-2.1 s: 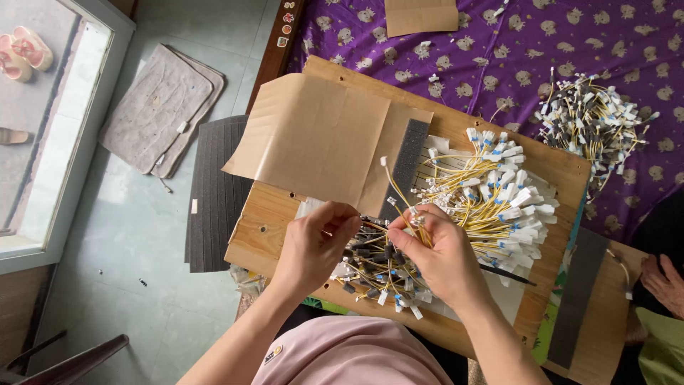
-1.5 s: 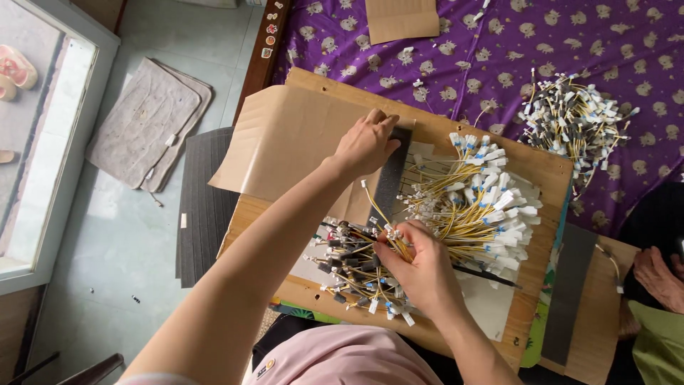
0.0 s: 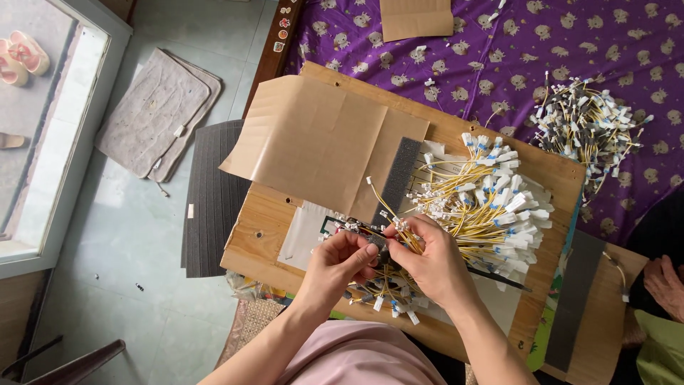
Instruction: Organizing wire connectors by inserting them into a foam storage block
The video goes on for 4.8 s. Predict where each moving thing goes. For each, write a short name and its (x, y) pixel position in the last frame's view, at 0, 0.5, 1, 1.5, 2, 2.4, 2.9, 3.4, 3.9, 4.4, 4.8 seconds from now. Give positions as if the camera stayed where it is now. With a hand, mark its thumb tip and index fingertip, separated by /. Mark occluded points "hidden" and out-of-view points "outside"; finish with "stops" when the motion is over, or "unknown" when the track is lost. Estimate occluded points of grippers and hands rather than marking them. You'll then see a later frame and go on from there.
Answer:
bunch of yellow wires with white connectors: (406, 235) (406, 238) (423, 239) (426, 247) (421, 249) (417, 248) (430, 235) (430, 243) (422, 237) (392, 239) (402, 234)
small dark grey foam piece: (376, 244) (377, 243) (381, 241) (380, 254) (379, 254) (376, 260) hidden hidden hidden hidden hidden
small dark grey foam piece: hidden hidden hidden hidden hidden hidden hidden hidden (393, 129) (330, 217) (374, 245)
left hand: (376, 246)/(370, 254) (379, 241)/(373, 250) (364, 241)/(392, 250) (384, 266)/(380, 246) (367, 247)/(374, 221) (380, 270)/(380, 237) (343, 220)/(345, 235) (413, 152)/(412, 139) (395, 141)/(386, 128) (328, 229)/(326, 196) (369, 252)/(342, 201)
right hand: (389, 240)/(386, 236) (388, 245)/(389, 237) (398, 245)/(400, 247) (396, 257)/(401, 268) (395, 263)/(395, 263) (388, 262)/(406, 275) (414, 235)/(402, 242) (416, 237)/(401, 236) (392, 234)/(387, 229) (378, 240)/(375, 234) (380, 241)/(377, 229)

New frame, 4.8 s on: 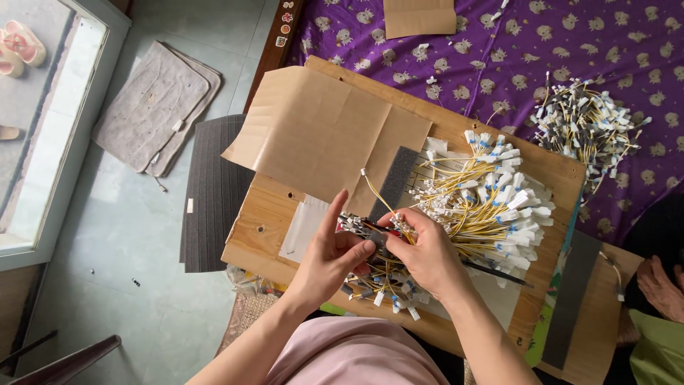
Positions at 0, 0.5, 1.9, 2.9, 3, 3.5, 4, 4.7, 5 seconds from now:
bunch of yellow wires with white connectors: (404, 229) (406, 231) (425, 226) (419, 245) (418, 243) (430, 229) (415, 249) (416, 261) (417, 261)
small dark grey foam piece: (376, 240) (377, 232) (380, 220) (376, 243) (375, 248) (382, 247) hidden hidden hidden
left hand: (372, 246)/(344, 196) (373, 237)/(343, 192) (353, 218)/(388, 234) (358, 229)/(363, 204) (374, 263)/(366, 202) (373, 260)/(365, 240) (356, 243)/(355, 230) (403, 168)/(398, 148) (402, 167)/(394, 140)
right hand: (382, 236)/(379, 224) (389, 240)/(383, 225) (388, 234)/(391, 230) (383, 254)/(387, 252) (388, 255)/(388, 254) (410, 227)/(387, 231) (391, 241)/(384, 225) (403, 254)/(387, 230) (402, 250)/(390, 219)

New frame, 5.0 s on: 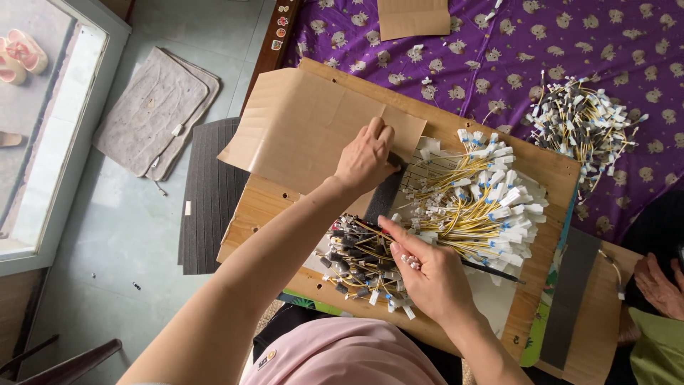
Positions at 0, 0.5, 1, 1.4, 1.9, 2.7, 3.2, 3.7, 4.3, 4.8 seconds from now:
bunch of yellow wires with white connectors: (410, 261) (413, 253) (406, 252) (407, 254) (416, 256) (421, 258) (420, 259) (415, 253) (412, 243) (403, 238)
small dark grey foam piece: (395, 160) (352, 242) (366, 237) (366, 235) (370, 240) (372, 246) (371, 246) (373, 252) hidden hidden
left hand: (397, 169)/(388, 142) (344, 251)/(335, 253) (367, 244)/(359, 248) (367, 233)/(359, 244) (356, 237)/(360, 259) (371, 248)/(368, 217) (354, 249)/(358, 207) (365, 254)/(361, 223) (381, 261)/(377, 233) (355, 227)/(354, 225)
right hand: (395, 250)/(383, 220) (391, 241)/(388, 217) (392, 239)/(384, 216) (393, 241)/(384, 219) (392, 239)/(391, 230) (389, 247)/(384, 248) (385, 250)/(385, 256) (381, 255)/(378, 245) (416, 250)/(393, 243) (381, 240)/(387, 237)

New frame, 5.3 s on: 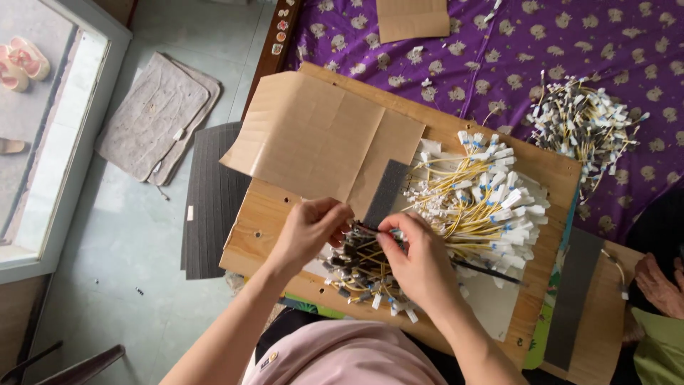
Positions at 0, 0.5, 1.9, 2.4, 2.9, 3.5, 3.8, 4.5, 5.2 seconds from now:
bunch of yellow wires with white connectors: (398, 241) (401, 241) (400, 238) (415, 239) (422, 250) (413, 253) (412, 253) (412, 265) (397, 239)
small dark grey foam piece: hidden hidden (371, 238) (371, 236) (376, 247) (374, 254) hidden hidden hidden
left hand: (349, 206)/(354, 218) (396, 182)/(391, 163) (370, 234)/(367, 241) (360, 234)/(385, 253) (378, 255)/(379, 228) (377, 268)/(375, 212) (372, 262)/(375, 221) (421, 263)/(412, 239) (375, 183)/(376, 167)
right hand: (382, 236)/(382, 231) (383, 239)/(386, 230) (384, 238)/(381, 232) (387, 242)/(386, 243) (390, 253)/(390, 260) (389, 254)/(376, 251) (384, 251)/(385, 264) (440, 236)/(397, 206) (383, 236)/(384, 229)

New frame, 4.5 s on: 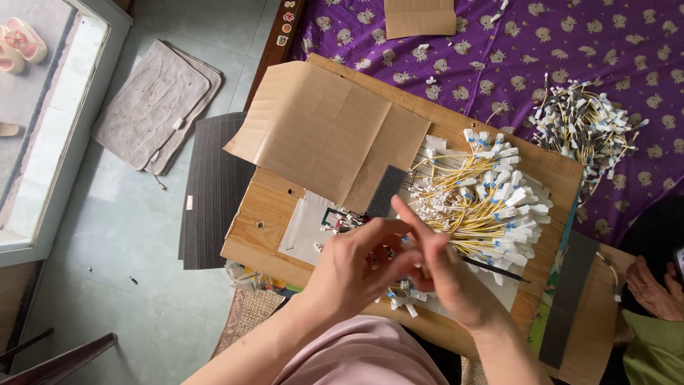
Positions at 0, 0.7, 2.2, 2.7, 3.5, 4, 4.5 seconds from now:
bunch of yellow wires with white connectors: (417, 265) (400, 239) (401, 236) (402, 240) (413, 255) (417, 257) (413, 262)
small dark grey foam piece: hidden hidden (375, 236) (375, 238) (381, 246) (377, 251) hidden
left hand: (429, 264)/(419, 239) (380, 182)/(381, 165) (375, 239)/(370, 243) (366, 233)/(359, 244) (383, 252)/(380, 237) (374, 262)/(384, 213) (382, 247)/(389, 221)
right hand: (448, 237)/(402, 205) (386, 235)/(387, 228) (386, 235)/(382, 230) (391, 240)/(388, 240) (394, 255)/(397, 255) (389, 256)/(390, 263) (402, 235)/(387, 216)

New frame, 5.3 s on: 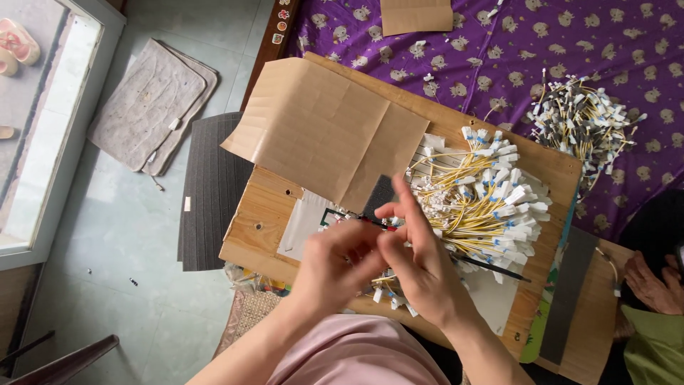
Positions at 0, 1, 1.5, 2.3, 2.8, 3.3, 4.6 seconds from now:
bunch of yellow wires with white connectors: (404, 248) (394, 233) (387, 231) (382, 229) (381, 233) (390, 244) (392, 265)
small dark grey foam piece: hidden hidden (349, 218) (373, 235) (376, 236) (378, 229) (379, 264)
left hand: (391, 248)/(389, 248) (385, 195)/(384, 174) (343, 231)/(344, 221) (374, 243)/(369, 245) (378, 227)/(364, 236) (341, 206)/(383, 226) (385, 275)/(388, 245)
right hand: (390, 239)/(401, 179) (389, 234)/(392, 225) (386, 237)/(381, 227) (388, 235)/(381, 230) (389, 245)/(380, 230) (392, 249)/(392, 250) (393, 267)/(387, 275)

